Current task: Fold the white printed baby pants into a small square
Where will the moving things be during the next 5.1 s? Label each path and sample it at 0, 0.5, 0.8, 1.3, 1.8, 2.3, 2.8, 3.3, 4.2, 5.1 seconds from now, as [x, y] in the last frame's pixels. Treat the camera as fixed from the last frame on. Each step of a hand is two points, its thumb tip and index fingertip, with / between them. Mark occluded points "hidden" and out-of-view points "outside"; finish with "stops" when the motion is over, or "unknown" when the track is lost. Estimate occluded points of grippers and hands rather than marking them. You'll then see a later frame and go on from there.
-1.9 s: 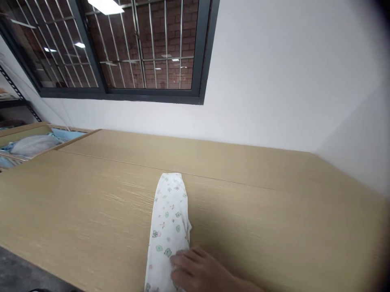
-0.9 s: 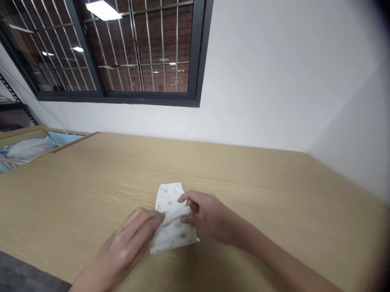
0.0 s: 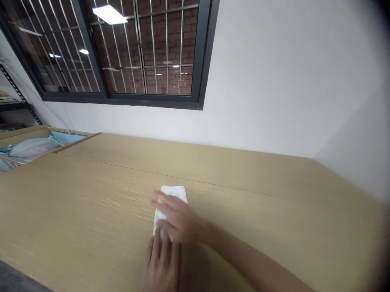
white printed baby pants: [171, 207] [173, 212] [173, 216] [173, 218] [172, 215] [172, 203] [172, 196] [173, 193] [177, 197] [177, 193]
left hand: [178, 259]/[176, 235] [179, 272]/[174, 252] [177, 268]/[177, 243] [174, 266]/[178, 241] [157, 243]/[162, 237] [162, 215]/[162, 209] [161, 192]/[158, 193] [180, 196]/[179, 186] [171, 198]/[165, 183] [172, 194]/[171, 195]
right hand: [161, 221]/[152, 202] [154, 259]/[141, 240] [160, 225]/[151, 212] [168, 193]/[163, 182] [186, 241]/[181, 223] [186, 203]/[186, 211] [184, 188]/[185, 188] [163, 206]/[156, 191] [181, 201]/[184, 184] [187, 185]/[186, 182]

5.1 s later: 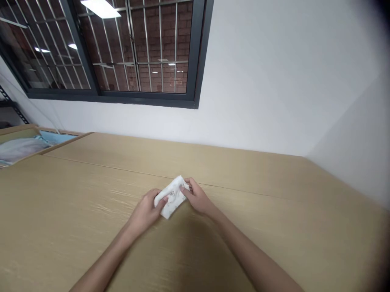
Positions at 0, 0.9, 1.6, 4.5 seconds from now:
white printed baby pants: [172, 196] [179, 200] [178, 204] outside
left hand: [166, 197]/[165, 198] [187, 244]/[187, 226] [181, 220]/[178, 218] [47, 280]/[56, 257]
right hand: [182, 188]/[180, 184] [163, 226]/[151, 215] [187, 189]/[184, 178] [183, 243]/[171, 248]

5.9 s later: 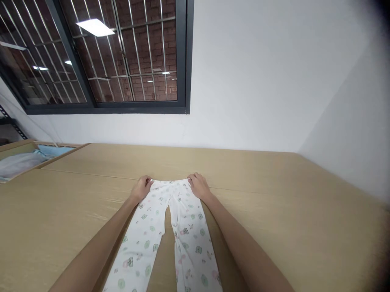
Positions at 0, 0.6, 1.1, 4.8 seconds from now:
white printed baby pants: [170, 203] [169, 202] [170, 203] [141, 231]
left hand: [154, 180]/[151, 181] [223, 291]/[213, 284] outside/[216, 281] unknown
right hand: [190, 179]/[188, 180] [190, 179]/[189, 181] [190, 179]/[189, 180] outside/[95, 285]

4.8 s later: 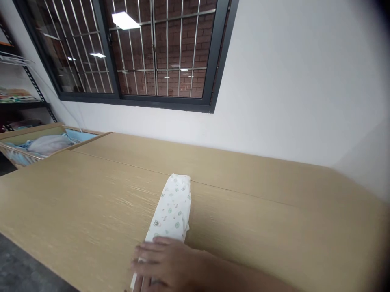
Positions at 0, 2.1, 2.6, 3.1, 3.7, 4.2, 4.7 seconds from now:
white printed baby pants: [169, 225] [193, 251] [185, 227] [187, 219] [186, 229] [187, 226] [186, 215]
right hand: outside/[131, 267] [213, 263]/[204, 254] [190, 193]/[187, 194] [175, 271]/[159, 243] [175, 221]/[166, 205] [193, 212]/[187, 204] unknown

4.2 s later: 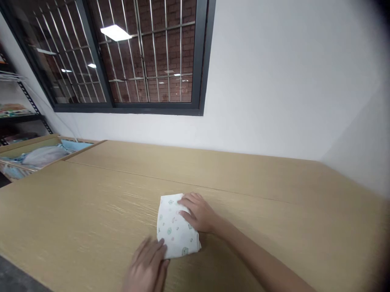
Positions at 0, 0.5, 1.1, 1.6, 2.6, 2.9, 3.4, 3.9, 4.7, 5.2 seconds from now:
white printed baby pants: [176, 227] [175, 216] [173, 206] [176, 204] [175, 205] [173, 206] [173, 201] [181, 210] [181, 206] [180, 210]
left hand: [166, 258]/[170, 249] [160, 237]/[163, 235] [157, 208]/[157, 210] [183, 217]/[177, 196] [177, 220]/[169, 199] [174, 220]/[169, 201] [165, 204]/[164, 200] [172, 216]/[171, 210] [189, 252]/[192, 240] [188, 251]/[191, 235]

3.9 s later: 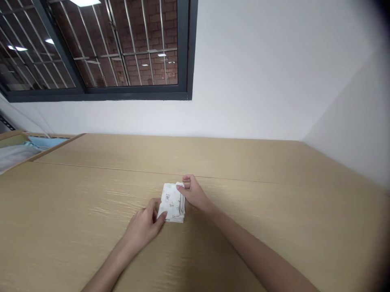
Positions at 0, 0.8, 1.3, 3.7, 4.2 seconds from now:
white printed baby pants: [172, 203] [172, 199] [172, 203] outside outside
left hand: [164, 211]/[162, 204] [183, 245]/[185, 232] [182, 244]/[184, 228] unknown
right hand: [179, 185]/[183, 180] [165, 216]/[154, 206] [176, 195]/[170, 182] outside outside

